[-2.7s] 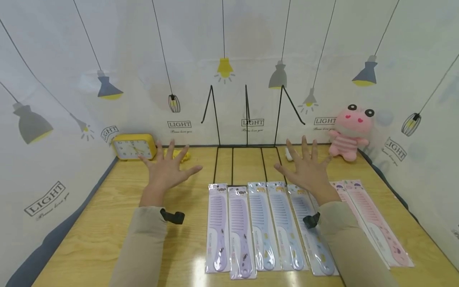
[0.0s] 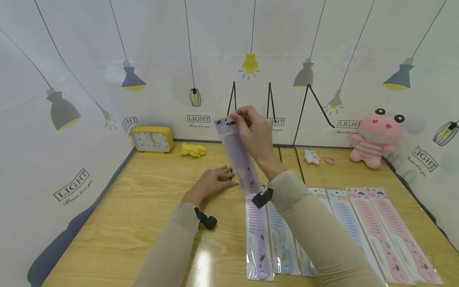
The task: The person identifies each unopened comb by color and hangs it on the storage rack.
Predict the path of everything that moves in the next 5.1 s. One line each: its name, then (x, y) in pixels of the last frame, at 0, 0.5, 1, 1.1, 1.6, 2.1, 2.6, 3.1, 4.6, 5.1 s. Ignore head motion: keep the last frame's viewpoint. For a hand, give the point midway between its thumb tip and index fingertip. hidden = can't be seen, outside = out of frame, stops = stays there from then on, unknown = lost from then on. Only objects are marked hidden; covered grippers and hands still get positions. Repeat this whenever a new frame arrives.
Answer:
purple comb in plastic package: (240, 159) (240, 148) (240, 136) (239, 132) (227, 129) (241, 127) stops
right hand: (233, 116) (235, 111) (236, 101) (237, 99) (240, 103) (250, 134) (262, 154) (262, 179) (260, 194) (262, 192)

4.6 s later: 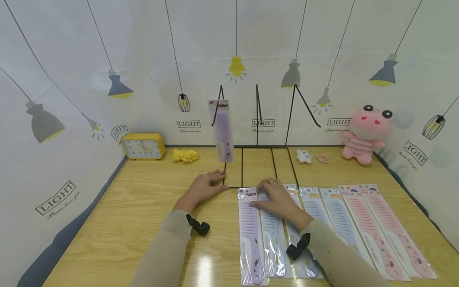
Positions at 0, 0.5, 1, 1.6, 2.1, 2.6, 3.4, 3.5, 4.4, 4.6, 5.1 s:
purple comb in plastic package: (251, 235) (251, 236) (249, 233) (250, 227) (250, 216) (239, 188) (230, 166) (229, 166) (227, 145) (225, 142) (219, 139)
right hand: (253, 196) (254, 194) (253, 189) (256, 181) (254, 167) (237, 147) (222, 129) (222, 128) (224, 114) stops

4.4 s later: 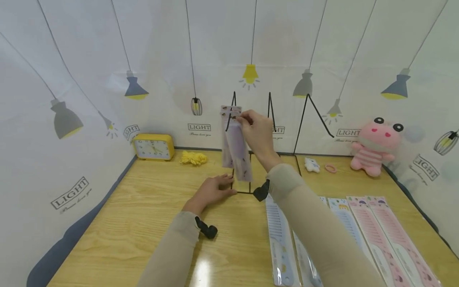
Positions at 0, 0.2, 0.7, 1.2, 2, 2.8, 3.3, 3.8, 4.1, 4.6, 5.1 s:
purple comb in plastic package: (238, 149) (236, 146) (230, 143) stops
blue comb in plastic package: (281, 241) (281, 241) (281, 241) (281, 241) (281, 241) (278, 236) (279, 228) (280, 205) (274, 178) (273, 173) (272, 165)
right hand: (237, 119) (238, 117) (239, 119) (255, 145) (276, 192) (278, 192) (283, 182) (287, 159) (282, 141) (283, 135) (280, 131)

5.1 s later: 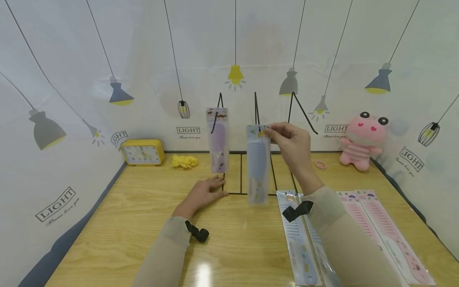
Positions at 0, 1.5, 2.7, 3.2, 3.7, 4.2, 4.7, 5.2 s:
blue comb in plastic package: (258, 165) (254, 139) stops
right hand: (266, 130) (262, 111) (280, 154) (289, 180) (288, 188) (287, 190) stops

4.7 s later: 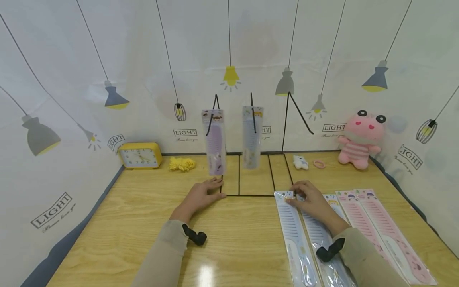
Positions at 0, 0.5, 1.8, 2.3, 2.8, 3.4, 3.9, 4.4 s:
blue comb in plastic package: (293, 238) (292, 239) (295, 234) (296, 233) (296, 231) (291, 216) (275, 196) (256, 177)
right hand: (285, 192) (286, 194) (288, 188) (290, 184) (289, 182) (287, 167) (277, 153) (261, 136)

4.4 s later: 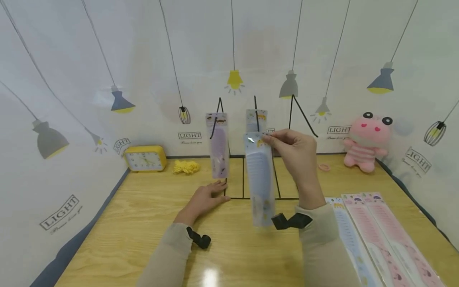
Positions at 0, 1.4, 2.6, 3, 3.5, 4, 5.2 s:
blue comb in plastic package: (260, 180) (253, 154) (259, 154) (257, 151) (255, 148) stops
right hand: (265, 138) (257, 150) (261, 144) (264, 141) (269, 140) (285, 160) (311, 196)

